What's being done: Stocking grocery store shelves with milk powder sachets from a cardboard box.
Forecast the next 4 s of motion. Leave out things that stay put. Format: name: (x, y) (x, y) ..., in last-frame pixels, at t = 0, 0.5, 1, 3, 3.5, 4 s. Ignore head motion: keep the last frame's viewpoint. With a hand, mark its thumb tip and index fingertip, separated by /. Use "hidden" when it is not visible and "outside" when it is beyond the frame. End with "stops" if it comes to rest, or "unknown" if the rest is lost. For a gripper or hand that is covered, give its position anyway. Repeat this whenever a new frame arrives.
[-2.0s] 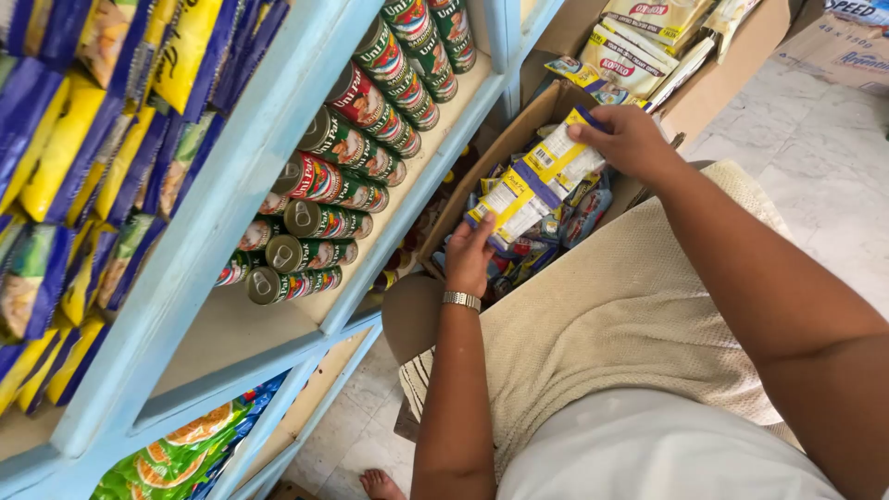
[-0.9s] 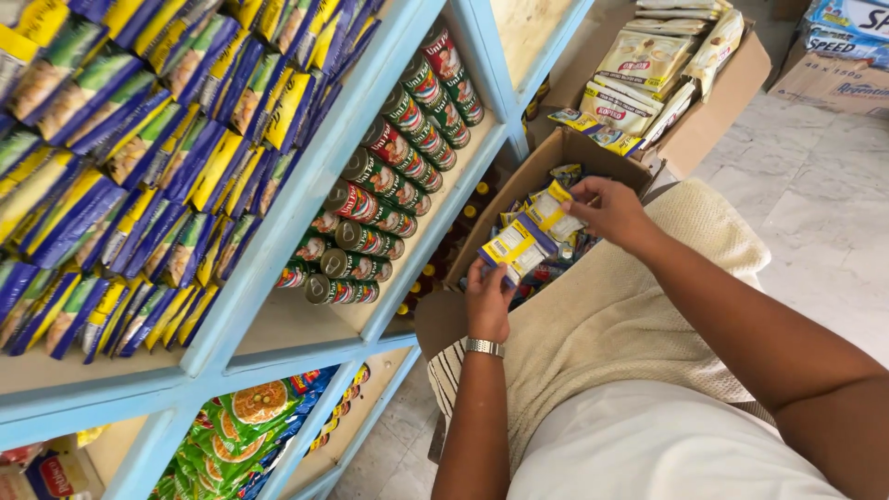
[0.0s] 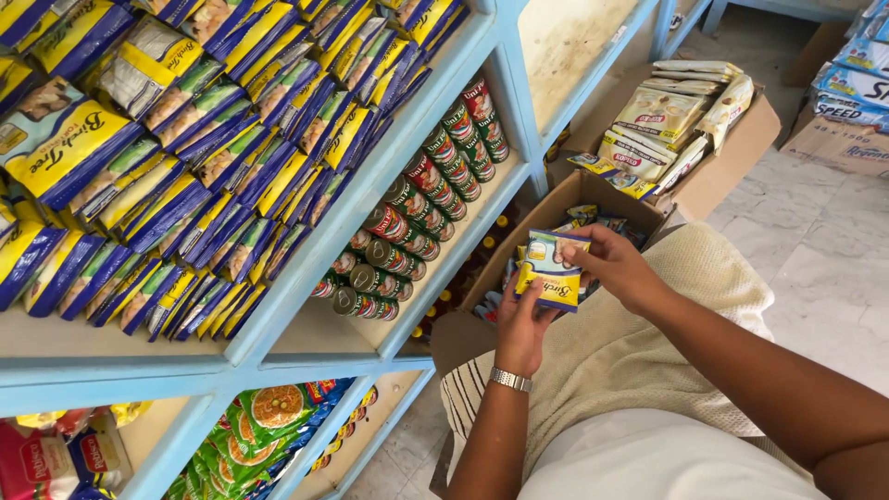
yellow and blue Birch Tree twin sachet: (551, 269) (565, 283) (534, 253) outside hidden hidden
left hand: (535, 284)/(532, 266) (543, 297)/(543, 283) (517, 288)/(501, 266) outside (131, 49)/(124, 1) (458, 244)/(455, 222)

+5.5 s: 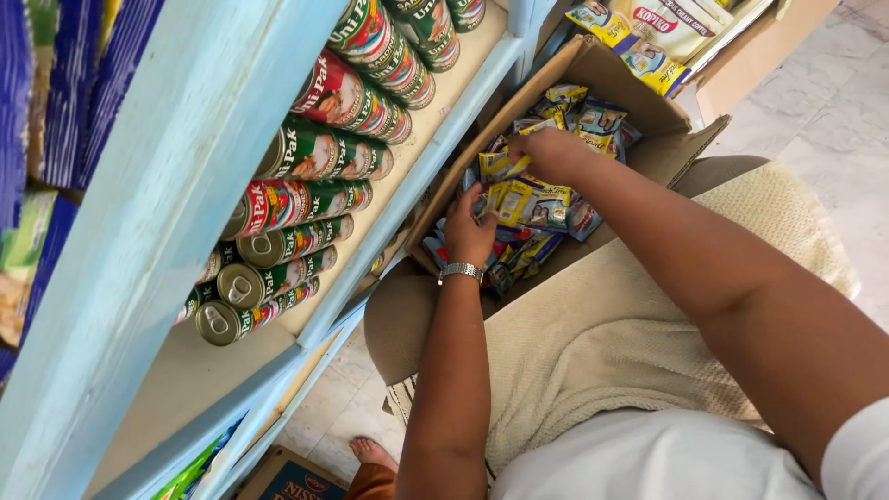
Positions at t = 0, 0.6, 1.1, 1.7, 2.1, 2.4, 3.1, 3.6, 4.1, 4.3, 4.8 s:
yellow and blue Birch Tree twin sachet: (503, 169) (525, 166) (529, 251) (531, 252) (540, 264) (544, 267) (554, 286) (552, 325) (531, 322) (533, 339) (543, 370)
left hand: (496, 213)/(480, 185) (479, 201)/(475, 186) (461, 261)/(464, 253) (467, 277)/(470, 258) (472, 281)/(484, 273) (481, 297)/(489, 286) (495, 320)/(495, 299) (510, 319)/(531, 297) (509, 350)/(506, 306) (502, 357)/(499, 302) (529, 374)/(523, 342)
right hand: (526, 177)/(518, 159) (556, 117)/(555, 123) (593, 199)/(589, 203) (614, 187)/(606, 199) (599, 206)/(595, 223) (609, 219)/(603, 228) (636, 234)/(625, 227) (562, 345)/(554, 322) (580, 343)/(574, 273) (577, 356)/(562, 301) (580, 351)/(564, 318)

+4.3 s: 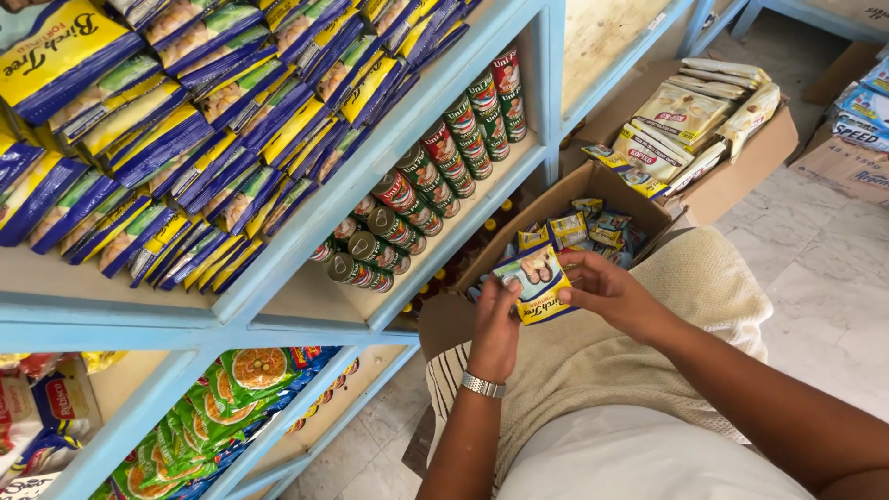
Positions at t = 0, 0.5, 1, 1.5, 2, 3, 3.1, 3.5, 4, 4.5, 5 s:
yellow and blue Birch Tree twin sachet: (535, 283) (540, 296) (535, 280) (344, 134) outside hidden hidden hidden hidden hidden hidden
left hand: (514, 287)/(513, 259) (530, 291)/(527, 276) (522, 289)/(493, 259) (360, 210)/(309, 168) outside (18, 0)/outside (26, 4)/outside (8, 3)/outside (94, 48)/outside (493, 256)/(494, 232) (549, 306)/(543, 287)
right hand: (564, 296)/(554, 262) (564, 281)/(554, 263) (565, 257)/(559, 219) (423, 155)/(404, 91) outside outside outside outside outside (529, 212)/(512, 203) (525, 243)/(519, 233)

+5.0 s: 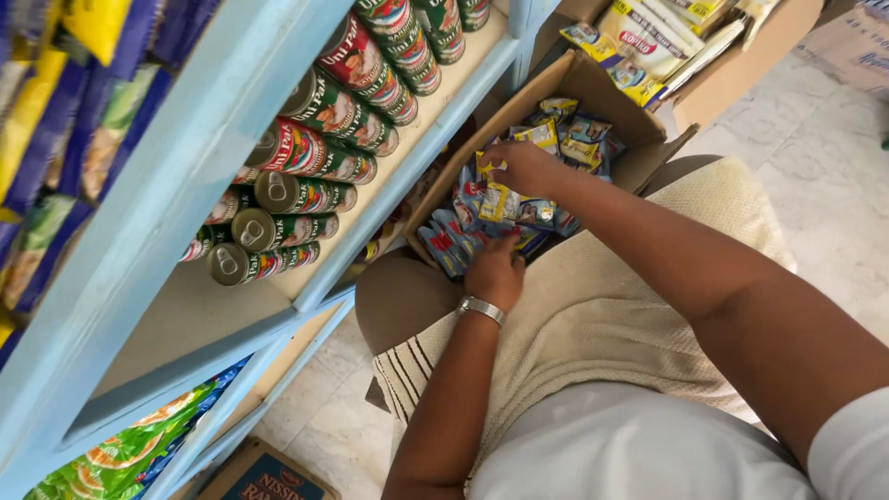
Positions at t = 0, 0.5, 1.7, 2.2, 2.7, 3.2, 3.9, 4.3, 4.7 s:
yellow and blue Birch Tree twin sachet: hidden hidden hidden (502, 214) (499, 207) (499, 270) (517, 251) (527, 249) (539, 250)
left hand: (519, 257)/(513, 233) (550, 288)/(541, 270) (517, 281)/(501, 273) (500, 246)/(480, 209) (477, 209)/(469, 200) (407, 239)/(425, 238) (470, 263)/(464, 249) (473, 270)/(472, 254) (490, 275)/(486, 260)
right hand: (491, 177)/(484, 163) (546, 212)/(543, 173) (531, 252)/(515, 232) (520, 203)/(504, 199) (509, 195)/(499, 168) (535, 259)/(528, 261) (580, 247)/(574, 204) (602, 218)/(599, 213) (605, 211)/(608, 209)

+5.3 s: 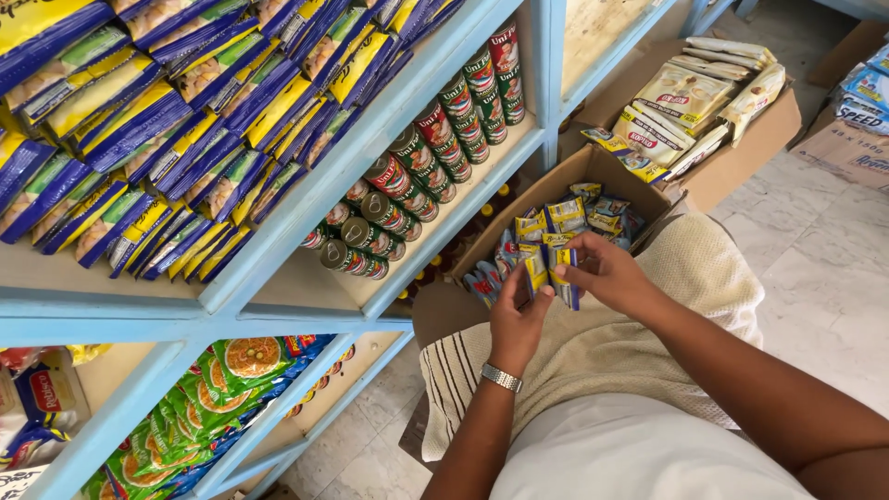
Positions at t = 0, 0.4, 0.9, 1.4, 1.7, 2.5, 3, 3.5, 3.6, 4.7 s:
yellow and blue Birch Tree twin sachet: (550, 275) (537, 278) (553, 286) (567, 301) (543, 277) outside outside outside outside hidden
left hand: (549, 288)/(528, 261) (555, 289)/(542, 266) (509, 278)/(534, 271) (525, 284)/(535, 273) (504, 280)/(510, 265) (312, 108)/(266, 42) outside outside outside (445, 165)/(436, 113)
right hand: (560, 271)/(565, 258) (558, 271)/(547, 263) (568, 266)/(565, 260) (580, 271)/(572, 270) (584, 261)/(568, 232) (397, 36)/outside outside outside outside unknown

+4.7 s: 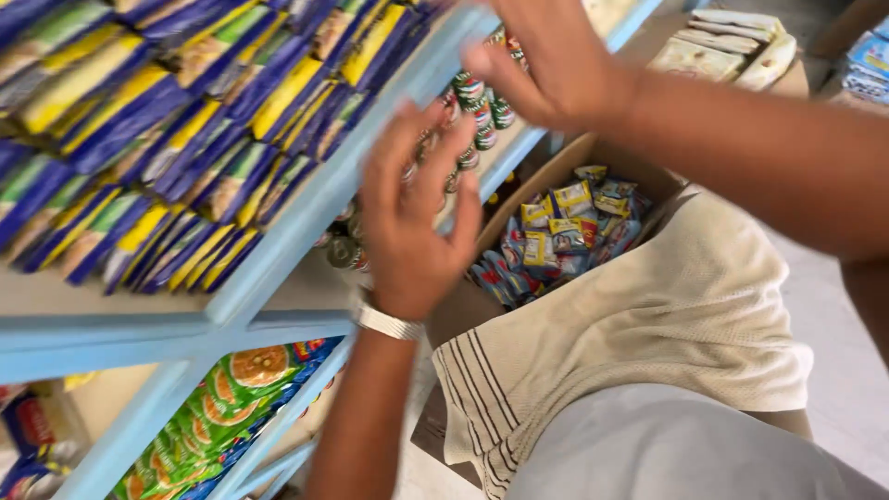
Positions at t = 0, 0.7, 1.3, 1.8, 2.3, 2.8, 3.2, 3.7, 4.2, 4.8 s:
yellow and blue Birch Tree twin sachet: (554, 206) (539, 218) (527, 220) (515, 237) (515, 257) (518, 244) (520, 248) (521, 278) (532, 274) (535, 265)
left hand: (462, 169)/(455, 117) (504, 251)/(498, 241) (508, 246)/(504, 239) (503, 251)/(508, 255) (478, 235)/(490, 235) (473, 253)/(471, 251) (467, 264)/(476, 258) (454, 278)/(477, 286) (458, 277)/(483, 278) (490, 282)/(485, 265)

